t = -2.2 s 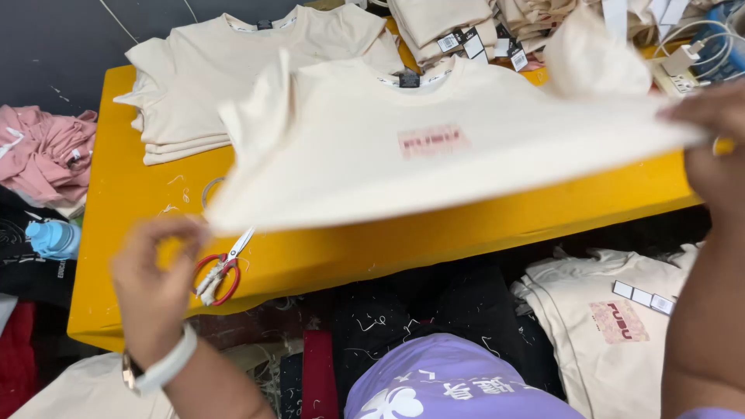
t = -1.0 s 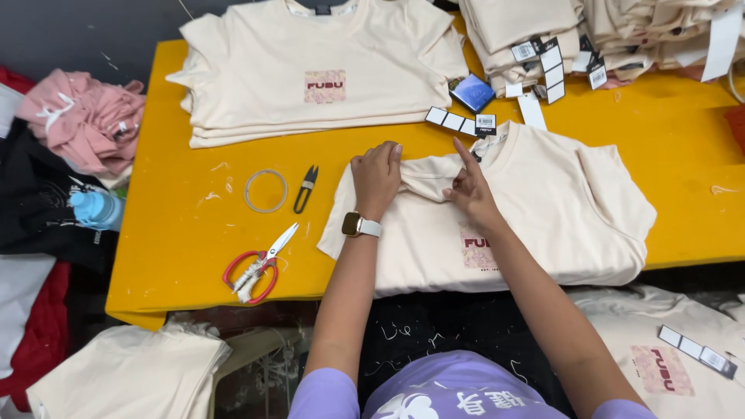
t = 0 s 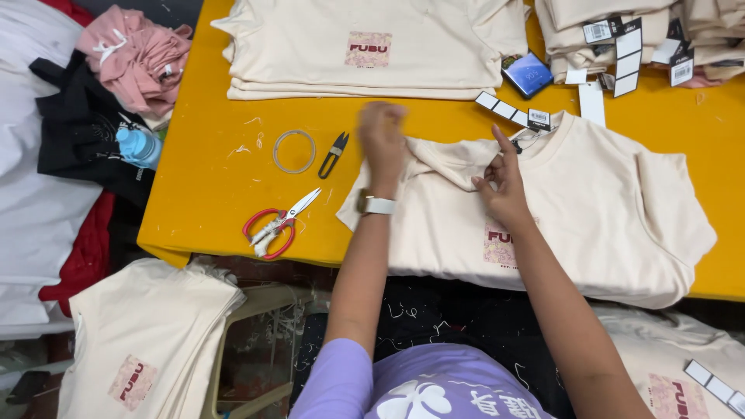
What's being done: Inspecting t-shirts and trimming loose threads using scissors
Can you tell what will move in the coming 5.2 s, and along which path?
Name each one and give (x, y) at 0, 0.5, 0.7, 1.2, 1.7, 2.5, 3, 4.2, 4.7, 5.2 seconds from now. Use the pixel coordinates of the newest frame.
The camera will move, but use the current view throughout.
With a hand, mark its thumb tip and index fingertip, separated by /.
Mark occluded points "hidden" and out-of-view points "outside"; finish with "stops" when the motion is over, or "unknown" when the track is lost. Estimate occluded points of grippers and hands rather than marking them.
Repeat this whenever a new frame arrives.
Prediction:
black thread snips: (334, 155) (401, 127) (465, 156) (465, 153) (466, 153) (400, 128) (391, 121) (386, 119) (385, 119) (380, 127)
left hand: (394, 119)/(401, 117) (388, 131)/(392, 128) (467, 165)/(461, 150) (465, 158)/(458, 151) (466, 158)/(460, 151) (409, 138)/(403, 134) (401, 125)/(395, 125) (395, 125)/(390, 124) (394, 125)/(389, 124) (385, 124)/(381, 125)
right hand: (475, 178)/(499, 130) (476, 169)/(490, 144) (474, 172)/(491, 142) (474, 170)/(490, 137) (475, 171)/(491, 137) (487, 169)/(508, 131) (484, 167)/(504, 130) (565, 305)/(568, 297) (522, 325)/(525, 317) (539, 344)/(545, 338)

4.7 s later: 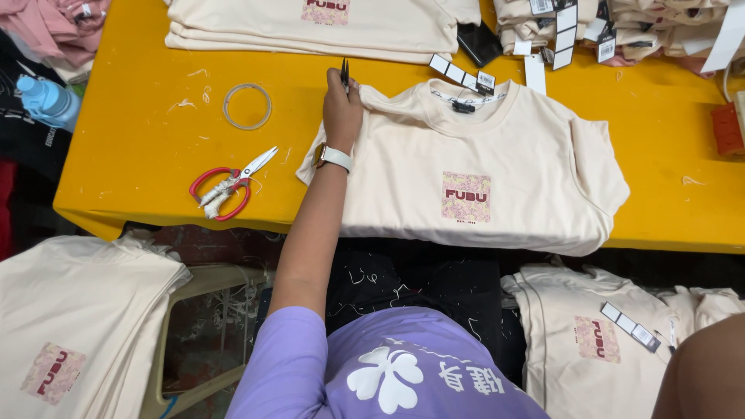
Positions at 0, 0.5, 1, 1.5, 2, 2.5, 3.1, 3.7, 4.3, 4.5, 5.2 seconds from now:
black thread snips: (345, 73) (339, 78) (421, 93) (384, 203) (392, 210) (394, 212) (393, 215) (391, 211) (398, 174) (398, 171) (363, 160)
left hand: (353, 84)/(348, 83) (344, 79)/(341, 80) (417, 111)/(412, 95) (388, 212)/(386, 200) (389, 212)/(388, 205) (390, 210)/(389, 206) (395, 207)/(390, 208) (393, 209)/(388, 207) (409, 196)/(394, 172) (401, 190)/(392, 172) (383, 162)/(386, 152)
right hand: (477, 268)/(480, 261) (491, 285)/(497, 279) (508, 109)/(513, 92) (535, 225)/(538, 227) (465, 227)/(482, 194) (484, 238)/(498, 221) (517, 198)/(514, 196) (527, 193)/(529, 200) (535, 180)/(552, 184) (538, 174)/(556, 178) (556, 169)/(540, 172)

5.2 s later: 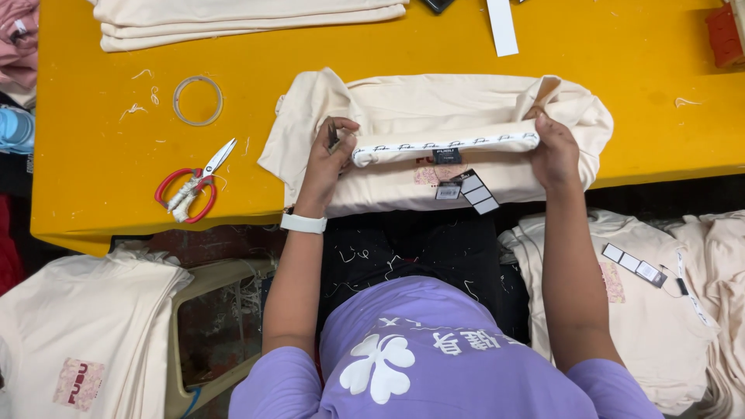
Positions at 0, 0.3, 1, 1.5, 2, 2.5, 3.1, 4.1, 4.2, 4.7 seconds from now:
black thread snips: (333, 137) (346, 146) (350, 143) (348, 145) (340, 145) (345, 159) (354, 165) (373, 174) (375, 174) (371, 159)
left hand: (354, 136)/(355, 125) (354, 140)/(350, 132) (351, 146)/(346, 136) (349, 148)/(345, 134) (351, 142)/(345, 134) (372, 171)/(355, 145) (369, 172)/(355, 157) (376, 184)/(376, 168) (379, 184)/(379, 169) (391, 168)/(391, 147)
right hand: (540, 113)/(524, 119) (520, 127)/(531, 154) (546, 127)/(552, 140) (534, 157)/(526, 184) (447, 159)/(443, 142) (441, 161)/(444, 146) (378, 177)/(383, 172) (383, 178)/(385, 175) (382, 178)/(386, 175) (465, 164)/(470, 151)

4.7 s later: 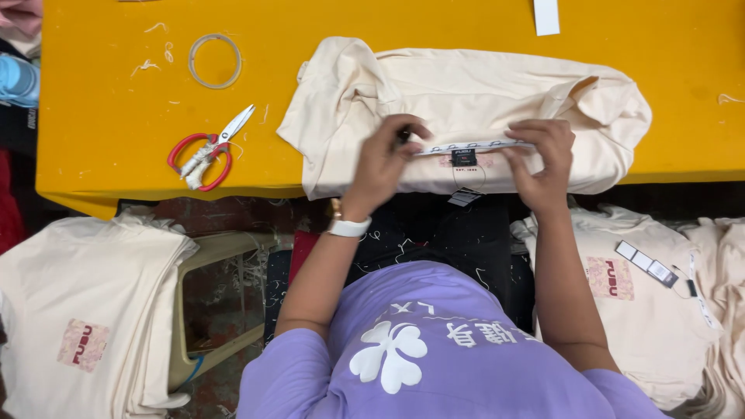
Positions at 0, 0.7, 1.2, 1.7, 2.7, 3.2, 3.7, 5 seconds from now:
black thread snips: (403, 135) (464, 141) (468, 146) (469, 146) (469, 122) (465, 124) (453, 140) (472, 97)
left hand: (424, 146)/(424, 124) (469, 150)/(462, 133) (462, 148)/(466, 138) (466, 148)/(469, 139) (480, 136)/(477, 117) (489, 126)/(482, 135) (484, 140)/(477, 146) (491, 93)/(473, 100)
right hand: (498, 147)/(505, 134) (477, 152)/(479, 144) (477, 148)/(479, 145) (477, 147)/(480, 145) (525, 156)/(529, 132) (523, 156)/(535, 128) (512, 172)/(529, 142) (522, 173)/(500, 153)

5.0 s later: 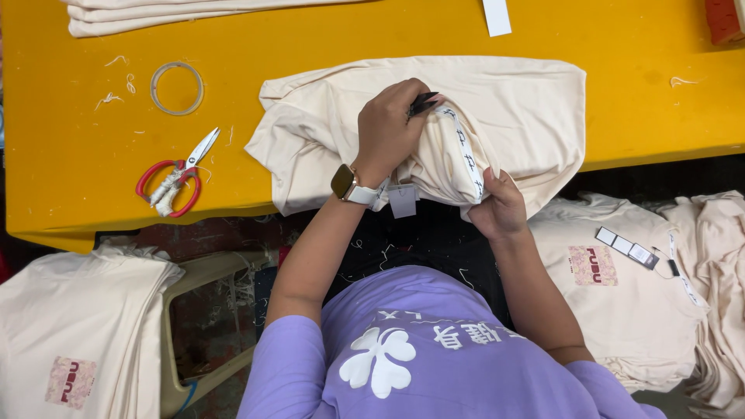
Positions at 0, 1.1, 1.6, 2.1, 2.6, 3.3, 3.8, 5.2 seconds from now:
cream FUBU t-shirt with hang tags: (425, 134) (427, 137) (428, 133) (429, 132) (426, 133) (431, 131) (434, 137) (434, 119)
black thread snips: (423, 104) (430, 130) (409, 203) (388, 176) (345, 154) (288, 126) (322, 161) (242, 43)
left hand: (439, 98)/(424, 106) (422, 139)/(428, 108) (398, 200)/(415, 183) (394, 176)/(407, 157) (406, 203)/(421, 198) (316, 124)/(326, 107) (340, 137)/(345, 113) (486, 64)/(481, 39)
right hand: (484, 172)/(463, 154) (438, 134)/(435, 139) (393, 149)/(372, 137) (384, 140)/(374, 131) (384, 137)/(368, 124) (396, 143)/(373, 140) (526, 102)/(508, 65) (619, 63)/(619, 67)

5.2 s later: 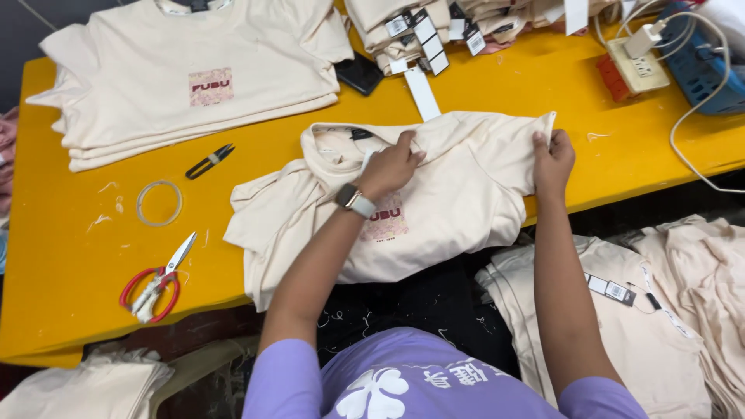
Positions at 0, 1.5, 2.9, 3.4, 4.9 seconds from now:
cream FUBU t-shirt with hang tags: (390, 200) (381, 204) (375, 215) (374, 214) (369, 221)
left hand: (420, 154)/(414, 134) (352, 206)/(318, 168) (347, 243)/(349, 226) (330, 254)/(336, 221) (377, 264)/(377, 251)
right hand: (541, 134)/(541, 137) (431, 192)/(422, 171) (497, 244)/(482, 241) (499, 244)/(481, 232) (480, 272)/(432, 240)

